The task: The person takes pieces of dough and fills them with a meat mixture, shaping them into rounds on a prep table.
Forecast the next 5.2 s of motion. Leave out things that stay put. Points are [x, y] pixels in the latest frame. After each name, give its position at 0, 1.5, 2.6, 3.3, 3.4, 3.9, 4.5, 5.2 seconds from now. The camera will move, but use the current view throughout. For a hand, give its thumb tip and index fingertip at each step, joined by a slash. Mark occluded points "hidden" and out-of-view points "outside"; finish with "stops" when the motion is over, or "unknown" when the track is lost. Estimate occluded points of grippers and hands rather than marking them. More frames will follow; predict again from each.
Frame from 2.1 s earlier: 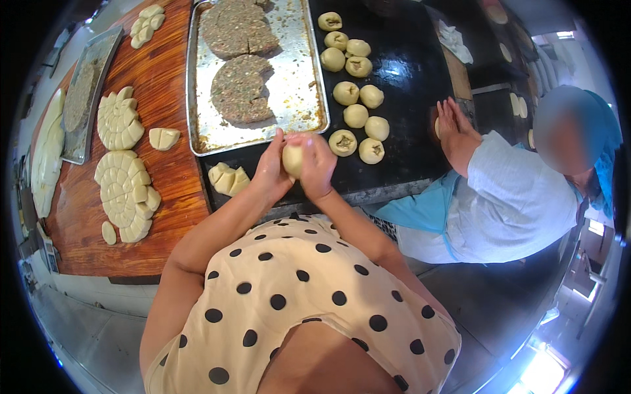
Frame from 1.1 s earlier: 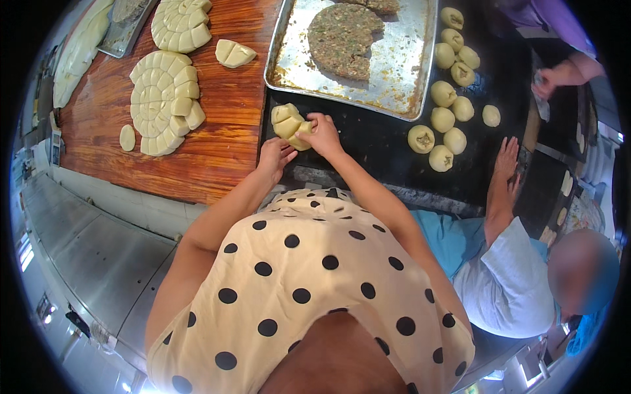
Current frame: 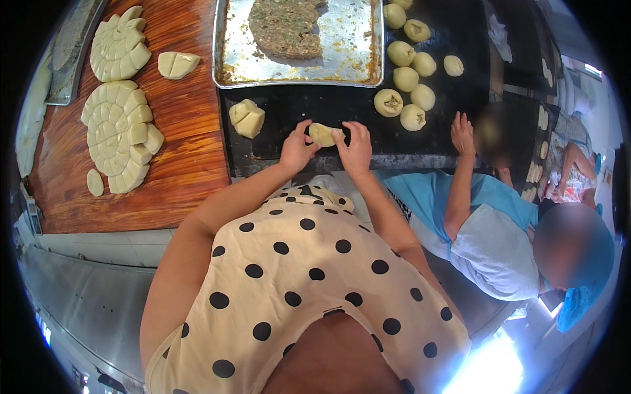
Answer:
dough piece for a bun: [323, 135] [321, 117] [311, 132] [265, 79] [265, 78] [286, 66] [337, 67] [341, 69]
portion of meat filling: hidden hidden hidden [317, 52] [320, 52] [304, 72] [335, 67] [344, 62]
left hand: [315, 144]/[309, 123] [305, 164]/[310, 136] [293, 114]/[310, 119] [260, 79]/[265, 71] [259, 77]/[264, 70] [290, 60]/[297, 55] [324, 54]/[325, 44] [327, 41]/[332, 44]
right hand: [334, 132]/[345, 124] [319, 112]/[343, 95] [329, 78]/[331, 69] [311, 63]/[327, 43] [313, 63]/[330, 44] [294, 84]/[308, 51] [356, 47]/[343, 35] [365, 45]/[353, 36]

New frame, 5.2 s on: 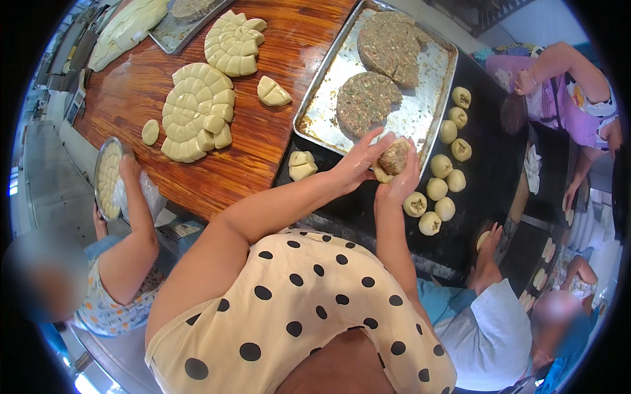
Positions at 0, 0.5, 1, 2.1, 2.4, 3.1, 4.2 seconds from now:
dough piece for a bun: [390, 163] [391, 153] [381, 154] [383, 154] [405, 154] [409, 150] [400, 145]
portion of meat filling: [394, 158] [388, 155] [384, 150] [383, 153] [407, 152] hidden [401, 147]
left hand: [389, 138]/[392, 140] [393, 137]/[397, 138] [383, 125]/[391, 129] [387, 121]/[398, 128] [414, 123]/[418, 134] [418, 132]/[418, 140] [393, 108]/[407, 119]
right hand: [414, 150]/[409, 140] [400, 142]/[404, 134] [405, 148]/[396, 127] [398, 139]/[399, 122] [431, 145]/[425, 124] [425, 146]/[423, 130] [425, 137]/[415, 128]

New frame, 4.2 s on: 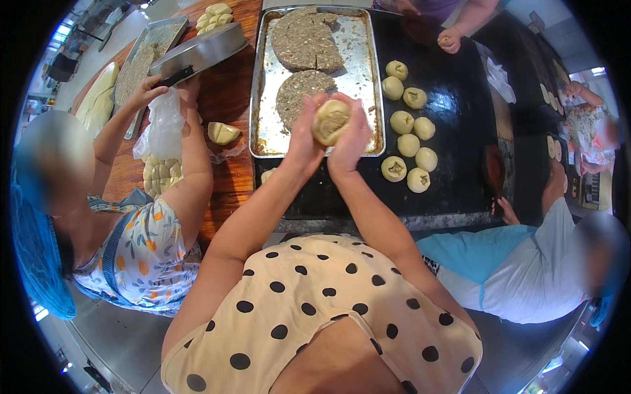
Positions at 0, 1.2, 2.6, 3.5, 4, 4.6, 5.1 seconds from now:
dough piece for a bun: [332, 122] [342, 163] [296, 189] [318, 219] [315, 209] [332, 202] [344, 185]
portion of meat filling: [334, 123] [343, 154] hidden hidden hidden hidden hidden
left hand: [307, 95]/[330, 97] [349, 156]/[351, 133] [273, 116]/[331, 117] [298, 145]/[344, 152] [310, 152]/[336, 153] [334, 161]/[351, 164] [343, 147]/[359, 156]
right hand: [350, 104]/[338, 101] [320, 178]/[351, 117] [302, 170]/[305, 160] [309, 199]/[321, 183] [328, 183]/[326, 161] [342, 186]/[342, 167] [353, 170]/[348, 149]

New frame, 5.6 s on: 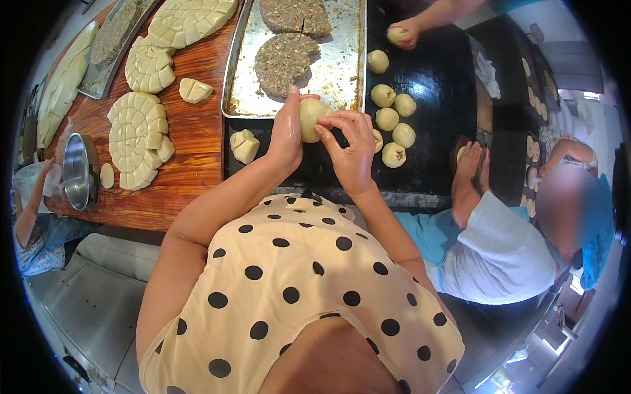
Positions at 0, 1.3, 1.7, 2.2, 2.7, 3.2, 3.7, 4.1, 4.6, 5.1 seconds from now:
dough piece for a bun: [313, 120] hidden [375, 104] [432, 91] [418, 88] stops
cut dough piece: [247, 151] [247, 151] [247, 151] [249, 150] [250, 151] [262, 171] [290, 157] [307, 153] [309, 148] [298, 148]
cut dough piece: [241, 140] [241, 140] [241, 140] [244, 141] [243, 143] [250, 164] [271, 150] [260, 138] [268, 138] [268, 138]
left hand: [292, 87]/[319, 99] [294, 121]/[306, 120] [328, 96]/[344, 106] [251, 159]/[239, 136] [238, 153]/[243, 128] [254, 171]/[254, 159] [266, 137]/[276, 144] [263, 140]/[258, 132] [287, 166]/[285, 155] [282, 168]/[284, 154]
right hand: [319, 130]/[326, 123] [312, 124]/[310, 124] [373, 101]/[358, 100] [431, 97]/[432, 93] [246, 162]/[257, 138] [263, 173]/[270, 160] [306, 151]/[291, 147] [316, 146]/[315, 141] [305, 150]/[320, 134] [298, 145]/[311, 142]

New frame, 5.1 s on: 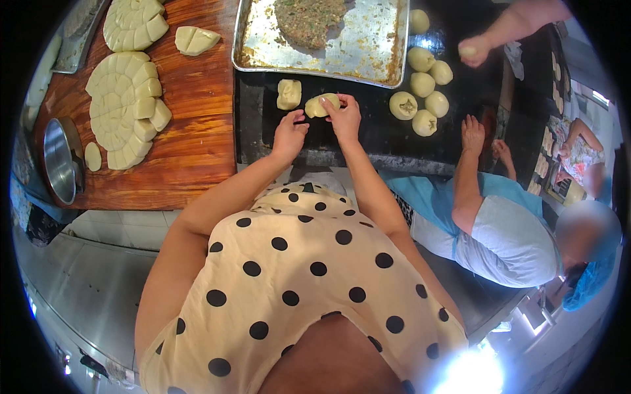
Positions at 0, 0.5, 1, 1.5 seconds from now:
cut dough piece: [321, 105] [343, 104] [337, 128] [325, 129]
left hand: [302, 127]/[303, 111] [332, 113]/[329, 99] [331, 132]/[321, 124] [318, 129]/[327, 122]
right hand: [321, 101]/[334, 98] [349, 103]/[355, 103] [341, 128]/[351, 126] [340, 97]/[364, 92]

